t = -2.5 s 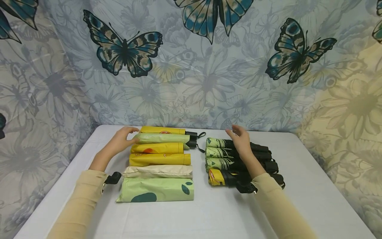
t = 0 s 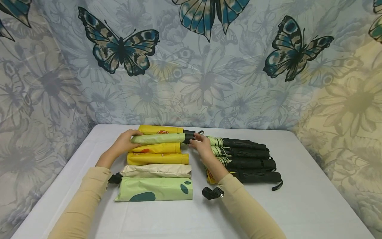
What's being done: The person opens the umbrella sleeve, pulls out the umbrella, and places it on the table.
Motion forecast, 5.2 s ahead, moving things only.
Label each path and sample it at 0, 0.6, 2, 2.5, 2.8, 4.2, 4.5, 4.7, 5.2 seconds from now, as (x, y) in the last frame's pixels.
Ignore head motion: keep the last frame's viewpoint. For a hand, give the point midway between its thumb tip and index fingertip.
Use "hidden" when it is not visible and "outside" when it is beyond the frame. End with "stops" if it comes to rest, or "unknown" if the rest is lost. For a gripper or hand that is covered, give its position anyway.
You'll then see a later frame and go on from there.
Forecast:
black and yellow folded umbrella: (189, 138) (187, 140) (201, 136) (212, 131) (220, 127) (231, 133) stops
right hand: (196, 137) (193, 137) (230, 127) (248, 121) (259, 120) (269, 125) (268, 127) (267, 128) (264, 132)

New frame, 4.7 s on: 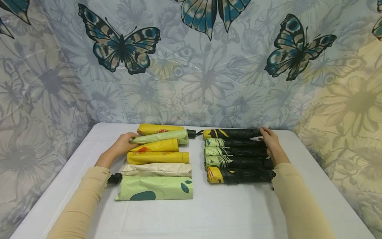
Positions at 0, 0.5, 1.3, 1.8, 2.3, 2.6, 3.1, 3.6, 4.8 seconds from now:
left hand: (143, 141) (144, 141) (144, 141) (144, 142) (144, 142) (145, 141) (148, 135) (145, 125) (148, 129)
right hand: (268, 128) (265, 132) (265, 135) (265, 136) (267, 130) (254, 125) (241, 124) (223, 123) (198, 132)

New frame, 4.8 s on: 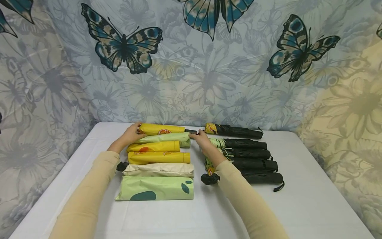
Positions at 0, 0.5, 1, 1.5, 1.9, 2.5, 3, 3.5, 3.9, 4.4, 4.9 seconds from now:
black and yellow folded umbrella: (190, 132) (191, 132) (189, 130) (188, 130) (190, 130) (194, 128) (200, 128) (206, 126) (214, 125) (229, 129) (233, 134)
right hand: (199, 132) (199, 132) (200, 131) (198, 129) (202, 127) (213, 124) (225, 122) (237, 120) (246, 119) (264, 125) (271, 128)

